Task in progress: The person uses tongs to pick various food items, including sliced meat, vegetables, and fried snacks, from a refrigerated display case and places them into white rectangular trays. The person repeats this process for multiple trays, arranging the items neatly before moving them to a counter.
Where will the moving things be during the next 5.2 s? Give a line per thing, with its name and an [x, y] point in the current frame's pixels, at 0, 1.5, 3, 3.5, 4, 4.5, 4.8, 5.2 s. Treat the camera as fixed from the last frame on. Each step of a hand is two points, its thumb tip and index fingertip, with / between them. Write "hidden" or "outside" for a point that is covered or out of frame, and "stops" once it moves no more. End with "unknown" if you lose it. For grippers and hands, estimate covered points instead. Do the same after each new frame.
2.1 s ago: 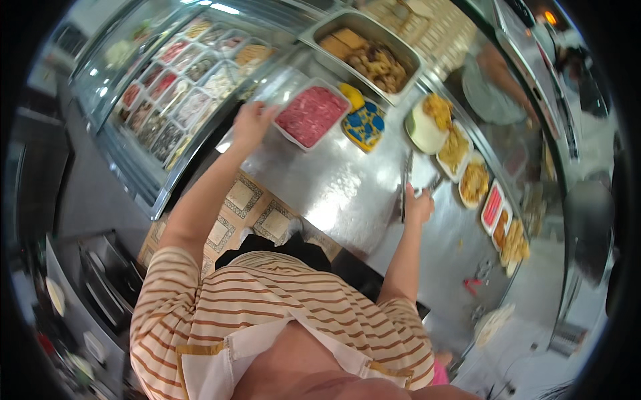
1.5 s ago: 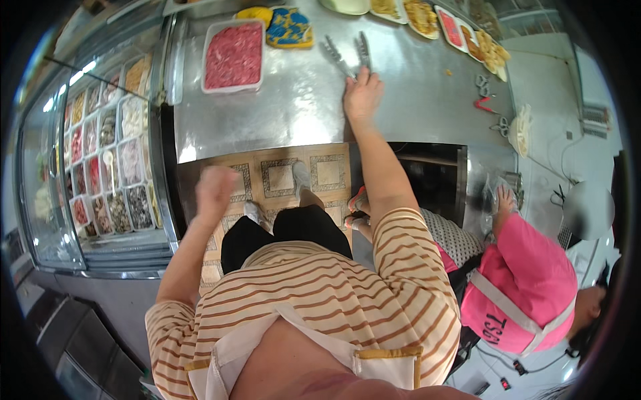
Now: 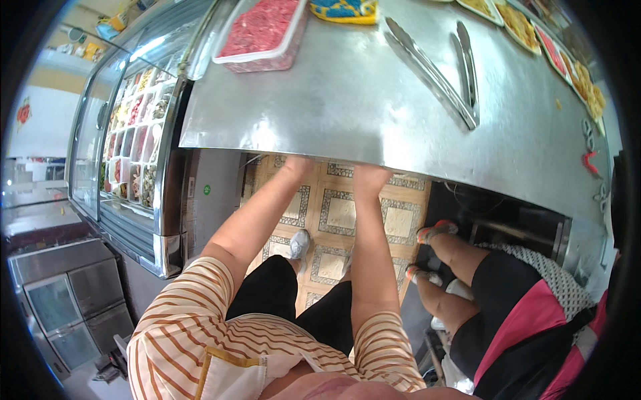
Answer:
metal tongs: [451, 80] [451, 80] [499, 72] [194, 141] [116, 117] [106, 129] [102, 130] [124, 132]
white rectangular tray: hidden [408, 273] [224, 67] [102, 227] [92, 228] [88, 205] [86, 202] [93, 190]
left hand: [317, 121]/[320, 113] [238, 121]/[252, 116] [182, 96]/[180, 94] [108, 256]/[112, 235] [89, 237]/[96, 233] [84, 214]/[90, 208] [81, 209]/[88, 202] [87, 193]/[96, 184]
right hand: [386, 145]/[381, 130] [416, 321]/[418, 305] [462, 94]/[474, 96] [191, 183]/[203, 153] [117, 137]/[124, 130] [104, 148]/[111, 140] [99, 147]/[108, 141] [119, 150]/[127, 139]

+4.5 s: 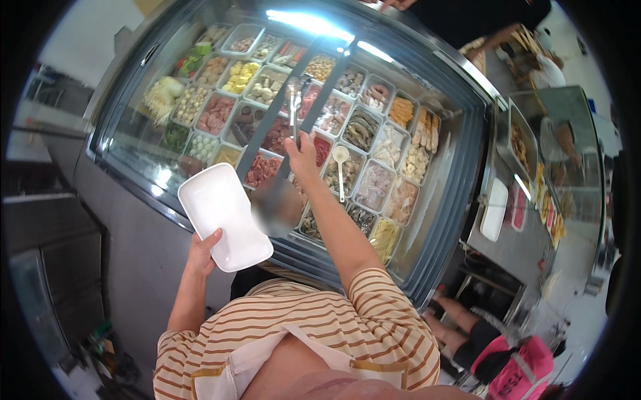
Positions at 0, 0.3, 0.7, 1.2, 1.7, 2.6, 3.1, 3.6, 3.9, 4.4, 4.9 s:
metal tongs: [294, 115] [290, 113] [337, 150] [208, 70] [127, 63] [212, 32] [215, 20] [208, 19] [152, 22] [171, 23] [205, 29]
white rectangular tray: [224, 217] [218, 210] [288, 214] [162, 155] [115, 135] [146, 96] [152, 101] [155, 100] [167, 83] [167, 90] [172, 87]
sliding glass lid with chrome handles: [200, 100] [200, 100] [200, 100] [200, 100] [195, 88] [308, 122] [351, 155] stops
grey-framed sliding glass panel: [220, 108] [220, 108] [220, 108] [220, 108] [220, 108] [289, 119] [335, 150] stops
pair of beige fried sticks: hidden hidden hidden hidden hidden hidden hidden [212, 30] [157, 37] [170, 82] [174, 81]
left hand: [219, 234]/[219, 220] [211, 224]/[214, 209] [270, 214]/[278, 200] [143, 153]/[159, 147] [100, 134]/[113, 132] [137, 90]/[150, 92] [142, 96]/[154, 100] [148, 96]/[157, 98] [157, 87]/[169, 80] [156, 94]/[172, 84] [160, 92]/[174, 83]
right hand: [286, 142]/[293, 135] [281, 137]/[290, 133] [339, 174]/[343, 163] [228, 81]/[233, 66] [146, 66]/[148, 59] [225, 46]/[229, 32] [227, 21]/[230, 18] [222, 21]/[225, 20] [175, 16]/[173, 13] [195, 20]/[193, 17] [218, 35]/[220, 34]

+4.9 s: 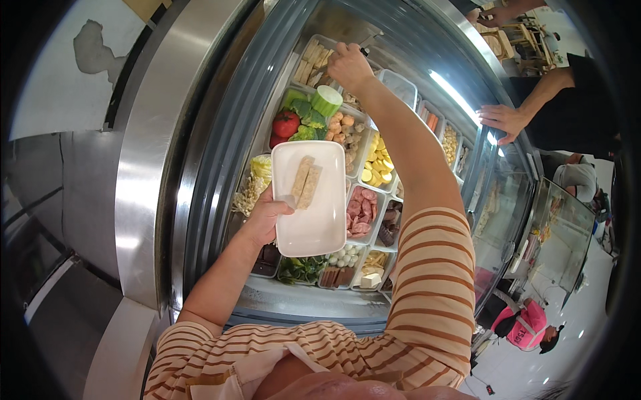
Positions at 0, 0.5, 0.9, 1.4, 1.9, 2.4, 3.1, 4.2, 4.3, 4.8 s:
metal tongs: [334, 64] [387, 77] [410, 296] [446, 309] [463, 312] [431, 297] [399, 202] [394, 209] [388, 215] [379, 239]
white rectangular tray: [309, 198] [308, 199] [354, 272] [408, 306] [425, 295] [376, 279] [359, 217] [353, 214] [350, 213] [348, 217]
pair of beige fried sticks: [306, 182] [304, 180] [356, 249] [425, 286] [446, 270] [391, 252] [374, 176] [367, 175] [364, 174] [361, 178]
single beige fried stick: hidden [338, 74] [372, 296] [430, 311] [438, 278] [385, 261] [367, 190] [361, 188] [358, 186] [356, 191]
left hand: [291, 212]/[298, 180] [289, 215]/[295, 181] [331, 277]/[354, 242] [392, 315]/[413, 286] [414, 305]/[425, 282] [363, 279]/[384, 261] [341, 179]/[358, 189] [338, 178]/[351, 188] [334, 178]/[349, 188] [332, 182]/[348, 192]
right hand: [341, 73]/[342, 69] [426, 102]/[422, 88] [431, 307]/[436, 293] [457, 317]/[464, 304] [455, 325]/[471, 314] [425, 313]/[418, 311] [385, 211]/[387, 217] [382, 211]/[393, 219] [376, 223]/[387, 231] [366, 250]/[373, 256]

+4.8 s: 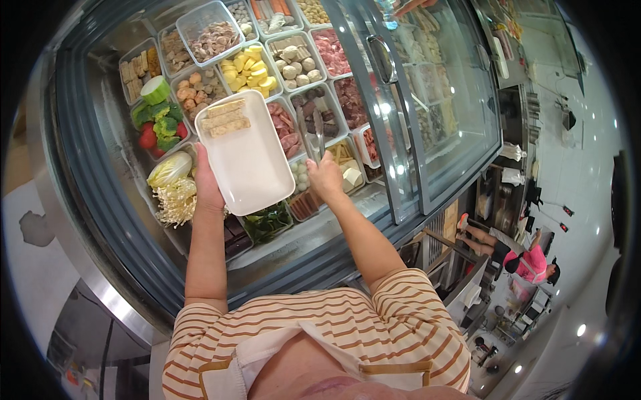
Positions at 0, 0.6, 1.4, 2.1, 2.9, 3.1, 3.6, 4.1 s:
metal tongs: [314, 138] [325, 69] [311, 69] [333, 66] [331, 71] [339, 76] [343, 73] [347, 81]
white rectangular tray: [244, 152] [264, 139] [265, 142] [275, 147] [264, 132] [269, 128] [280, 100] [302, 70]
pair of beige fried sticks: [223, 113] [250, 101] [250, 104] [262, 109] [252, 98] [258, 92] [269, 66] [292, 40]
single beige fried stick: [230, 127] [253, 114] [254, 117] [265, 123] [256, 110] [261, 105] [272, 78] [296, 50]
left hand: [198, 143]/[228, 133] [223, 127]/[251, 121] [225, 129]/[252, 123] [232, 131]/[262, 129] [231, 119]/[258, 117] [235, 112]/[262, 109] [248, 82]/[273, 83] [278, 49]/[306, 51]
right hand: [309, 158]/[325, 157] [323, 74]/[328, 77] [320, 84]/[327, 79] [325, 67]/[337, 83] [335, 62]/[326, 69] [347, 69]/[332, 70] [351, 64]/[338, 67] [354, 77]/[336, 72]

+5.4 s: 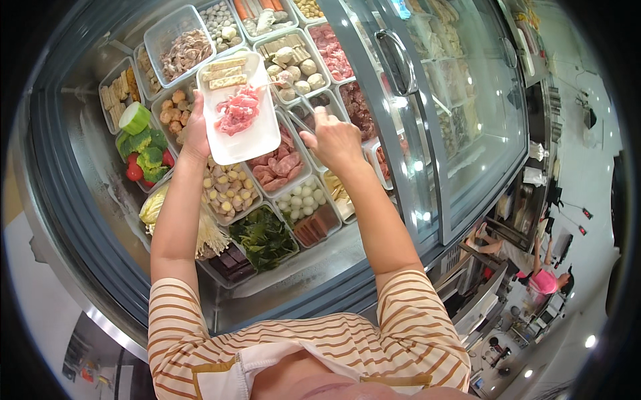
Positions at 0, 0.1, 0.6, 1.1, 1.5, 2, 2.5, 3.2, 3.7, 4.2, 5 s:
metal tongs: [295, 108] [286, 104] [312, 86] [302, 95] [289, 132] [313, 136] [299, 162] [314, 146] [334, 214] [316, 237] [328, 286]
white rectangular tray: [238, 107] [241, 106] [254, 102] [257, 99] [259, 99] [258, 103] [269, 118] [262, 124] [261, 153] [231, 209] [265, 267]
pair of beige fried sticks: [224, 69] [226, 68] [236, 64] [240, 62] [241, 61] [245, 65] [259, 77] [246, 79] [238, 103] [185, 174] [219, 269]
single beige fried stick: [228, 81] [230, 80] [241, 76] [244, 74] [245, 73] [247, 78] [260, 90] [247, 94] [240, 118] [196, 186] [231, 270]
portion of pink sliced meat: [238, 110] [241, 109] [257, 102] [258, 101] [255, 102] [260, 108] [265, 124] [257, 121] [260, 148] [222, 202] [258, 266]
right hand: [303, 131]/[321, 118] [296, 125]/[311, 112] [318, 124]/[338, 97] [310, 134]/[328, 103] [306, 163]/[322, 132] [334, 167]/[351, 139] [328, 178]/[338, 162] [329, 188]/[350, 151] [348, 247]/[365, 218] [364, 256]/[355, 214] [365, 276]/[348, 259]

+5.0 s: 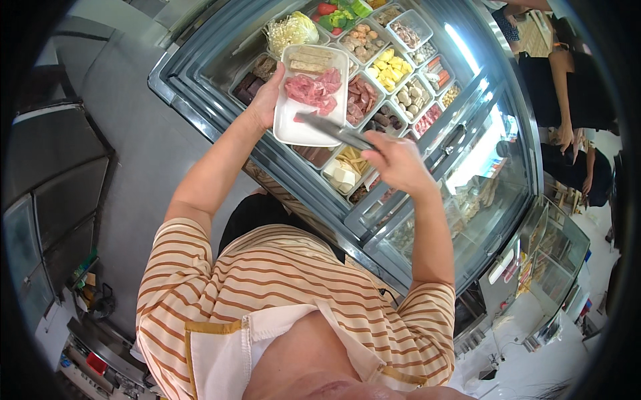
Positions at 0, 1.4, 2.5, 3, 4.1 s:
metal tongs: [339, 131] [308, 124] [396, 48] [324, 100] [463, 319]
white rectangular tray: [311, 96] hidden [277, 56] [291, 72] [453, 253]
pair of beige fried sticks: [309, 60] hidden [255, 25] [276, 31] [479, 235]
single beige fried stick: [307, 69] hidden [259, 34] [278, 43] [472, 238]
portion of pink sliced meat: [312, 90] hidden [274, 51] [287, 62] [462, 246]
bunch of green seaweed: [291, 111] [291, 111] [333, 4] [289, 96] [438, 257]
right hand: [367, 149]/[369, 135] [312, 135]/[321, 134] [421, 89]/[423, 88] [363, 124]/[372, 109] [454, 338]/[462, 330]

